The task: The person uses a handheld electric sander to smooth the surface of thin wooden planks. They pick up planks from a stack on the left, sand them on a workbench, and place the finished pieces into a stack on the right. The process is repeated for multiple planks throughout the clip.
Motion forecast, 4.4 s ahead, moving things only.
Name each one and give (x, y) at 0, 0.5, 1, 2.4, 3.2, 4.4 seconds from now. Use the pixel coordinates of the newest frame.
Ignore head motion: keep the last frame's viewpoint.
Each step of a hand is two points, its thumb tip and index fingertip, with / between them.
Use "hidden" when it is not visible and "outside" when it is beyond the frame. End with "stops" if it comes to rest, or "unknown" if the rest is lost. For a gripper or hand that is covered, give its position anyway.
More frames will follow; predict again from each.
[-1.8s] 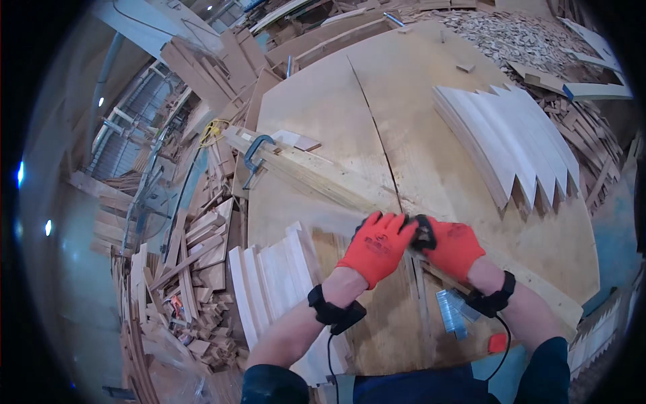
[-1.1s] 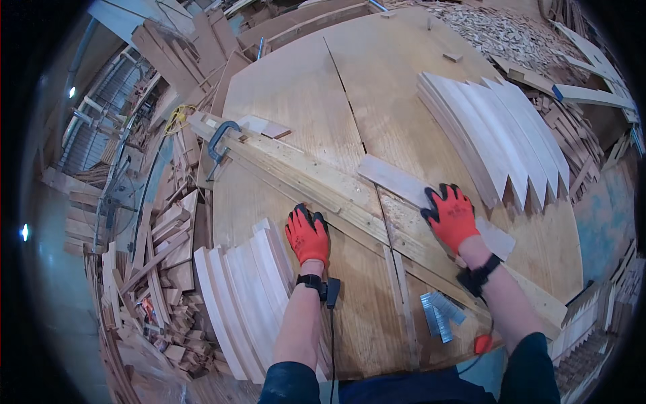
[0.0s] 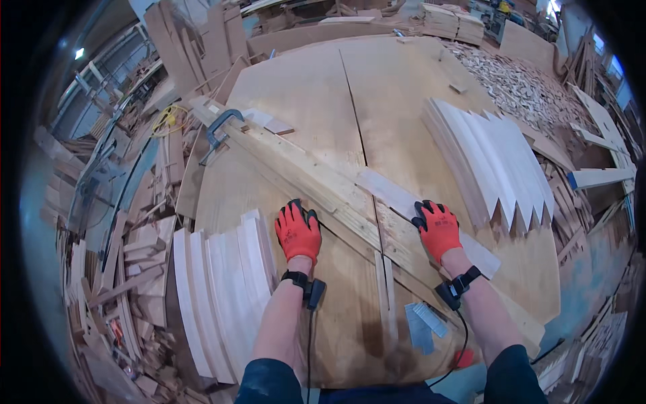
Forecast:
pale wooden plank: (426, 218) (414, 154) (402, 132) (435, 248) (456, 293) (323, 217)
large plywood saw sled with clamped fence: (371, 192) (365, 136) (354, 118) (374, 205) (395, 250) (386, 227)
left hand: (312, 218)/(294, 203) (314, 163)/(298, 152) (300, 152)/(287, 142) (316, 261)/(295, 246) (327, 290)/(307, 273) (347, 241)/(336, 218)
right hand: (419, 229)/(421, 210) (410, 169)/(411, 155) (387, 149)/(390, 138) (401, 233)/(410, 220) (424, 186)/(443, 175) (361, 232)/(356, 219)

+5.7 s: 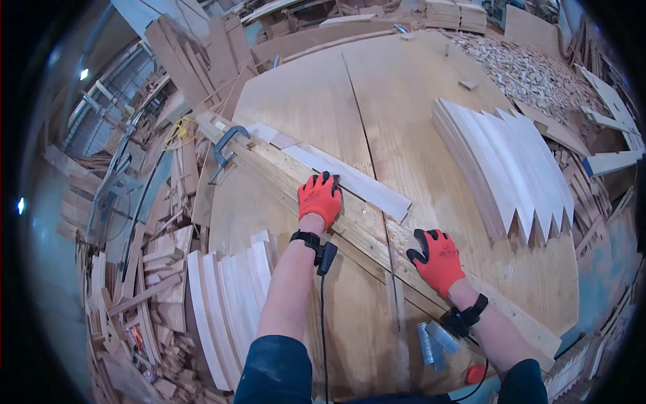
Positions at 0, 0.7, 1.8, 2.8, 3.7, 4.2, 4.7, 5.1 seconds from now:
pale wooden plank: (348, 181) (353, 113) (358, 132) (351, 193) (352, 188) (443, 158) (516, 172) (512, 175)
pale wooden plank: hidden hidden hidden hidden (274, 345) (248, 321) (385, 272) (450, 255)
large plywood saw sled with clamped fence: (382, 197) (375, 110) (384, 131) (402, 210) stops
left hand: (338, 191)/(331, 177) (345, 117)/(341, 110) (349, 137)/(343, 128) (365, 216)/(347, 200) (298, 351)/(265, 338) (260, 339)/(254, 330) (379, 304)/(384, 263) (443, 278)/(457, 249)
right hand: (413, 254)/(420, 235) (409, 148)/(416, 140) (420, 178)/(427, 166) (435, 227)/(435, 209) (390, 205)/(389, 191) (490, 199)/(489, 173) (545, 210)/(549, 189) (466, 292)/(471, 253)

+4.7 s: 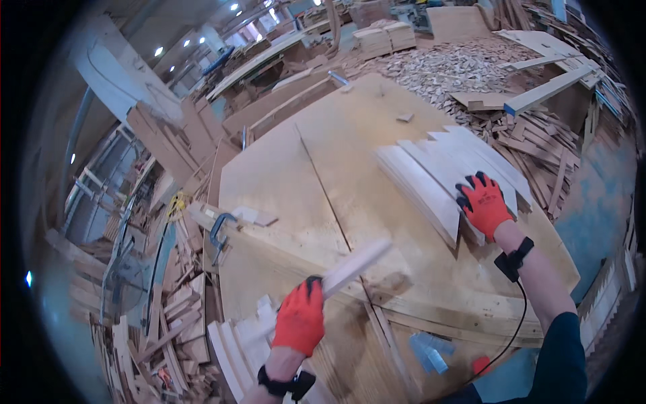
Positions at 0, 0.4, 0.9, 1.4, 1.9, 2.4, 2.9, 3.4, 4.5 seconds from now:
pale wooden plank: (318, 287) (378, 268) (406, 245) (395, 251) (395, 254) (391, 256) (388, 261) (388, 272) (409, 347)
large plywood saw sled with clamped fence: (349, 247) (349, 247) (349, 247) (342, 239) (344, 238) (349, 242) (340, 242) (337, 248) (358, 327)
left hand: (320, 308)/(315, 282) (373, 285)/(378, 262) (313, 284)/(294, 277) (310, 279)/(292, 273) (314, 272)/(298, 267) (318, 269)/(301, 264) (311, 271)/(295, 266) (313, 284)/(297, 279) (352, 346)/(330, 335)
right hand: (461, 207)/(461, 188) (401, 292)/(401, 261) (403, 265)/(402, 249) (399, 266)/(395, 251) (395, 272)/(397, 255) (387, 277)/(396, 250) (371, 276)/(381, 250) (373, 291)/(384, 266) (420, 373)/(425, 354)

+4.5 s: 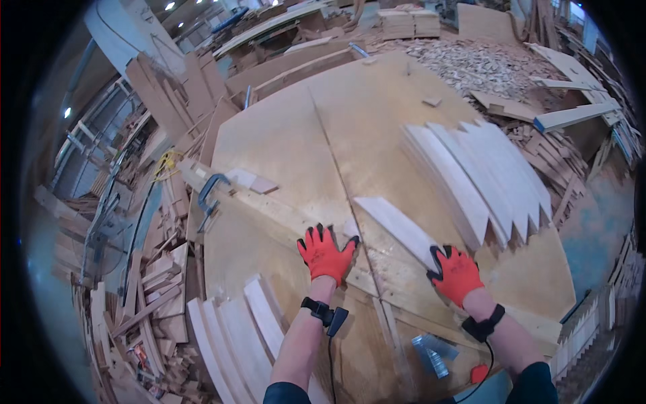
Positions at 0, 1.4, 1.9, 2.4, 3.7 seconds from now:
pale wooden plank: (416, 239) (391, 241) (381, 236) (347, 220) (324, 214)
pale wooden plank: hidden (283, 350) (293, 346) (285, 348) (262, 241)
left hand: (348, 243)/(323, 228) (322, 331)/(297, 307) (301, 319)/(275, 300) (284, 328)/(271, 314) (321, 231)/(314, 217)
right hand: (431, 278)/(436, 251) (425, 253)/(431, 224) (409, 260)/(413, 229) (369, 237)/(367, 217) (378, 238)/(381, 234)

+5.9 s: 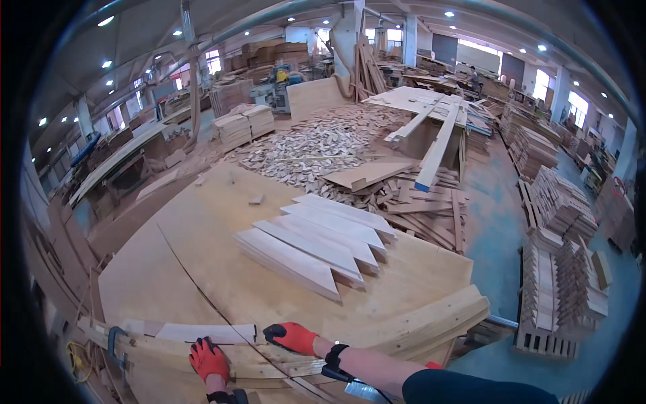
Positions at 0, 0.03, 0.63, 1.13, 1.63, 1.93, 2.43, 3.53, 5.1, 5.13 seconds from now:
pale wooden plank: (207, 333) (209, 334) (263, 376) (262, 392) (256, 386) (258, 379) (317, 309) (376, 274) stops
pale wooden plank: outside outside outside outside outside outside outside (398, 357) (370, 361) (369, 361)
large plywood saw sled with clamped fence: (222, 315) (226, 316) (295, 368) (310, 373) (310, 373) (310, 373) (310, 373) (310, 373) (308, 361) (308, 361)
small triangular wood offcut: hidden hidden (321, 368) (292, 278) hidden hidden hidden hidden hidden hidden
left hand: (215, 348)/(202, 340) (217, 350)/(204, 342) (272, 393)/(254, 384) outside/(283, 401) outside outside outside outside outside outside
right hand: (271, 337)/(267, 333) (275, 339)/(271, 334) (325, 374)/(324, 354) (315, 342)/(310, 331) (298, 385)/(278, 364) (302, 383)/(282, 360) (363, 327)/(353, 300) (424, 359)/(408, 347) (372, 366)/(363, 352) (371, 366)/(362, 351)

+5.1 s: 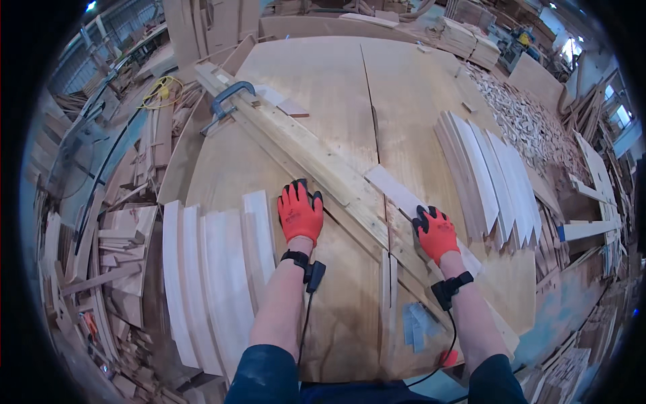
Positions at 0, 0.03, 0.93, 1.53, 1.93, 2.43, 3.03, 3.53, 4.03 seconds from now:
pale wooden plank: (424, 217) (424, 217) (427, 212) (430, 216) (444, 191) (482, 231) (534, 242) (534, 242) (512, 227)
large plywood saw sled with clamped fence: (382, 177) (381, 177) (387, 170) (377, 177) (372, 172) (371, 196) stops
small triangular wood offcut: hidden hidden hidden hidden (389, 181) (388, 188) (551, 307) hidden hidden
left hand: (316, 196)/(300, 180) (316, 196)/(301, 180) (320, 190)/(302, 175) (314, 197)/(300, 183) (316, 210)/(294, 191) (414, 214)/(387, 195) (547, 331)/(556, 296) (485, 342)/(475, 296) (417, 257)/(392, 222)
right hand: (418, 228)/(423, 212) (418, 228)/(423, 211) (420, 220)/(427, 204) (419, 229)/(427, 209) (445, 205)/(446, 196) (489, 280)/(496, 254) (563, 285)/(539, 289) (592, 195)/(574, 196) (514, 272)/(518, 240)

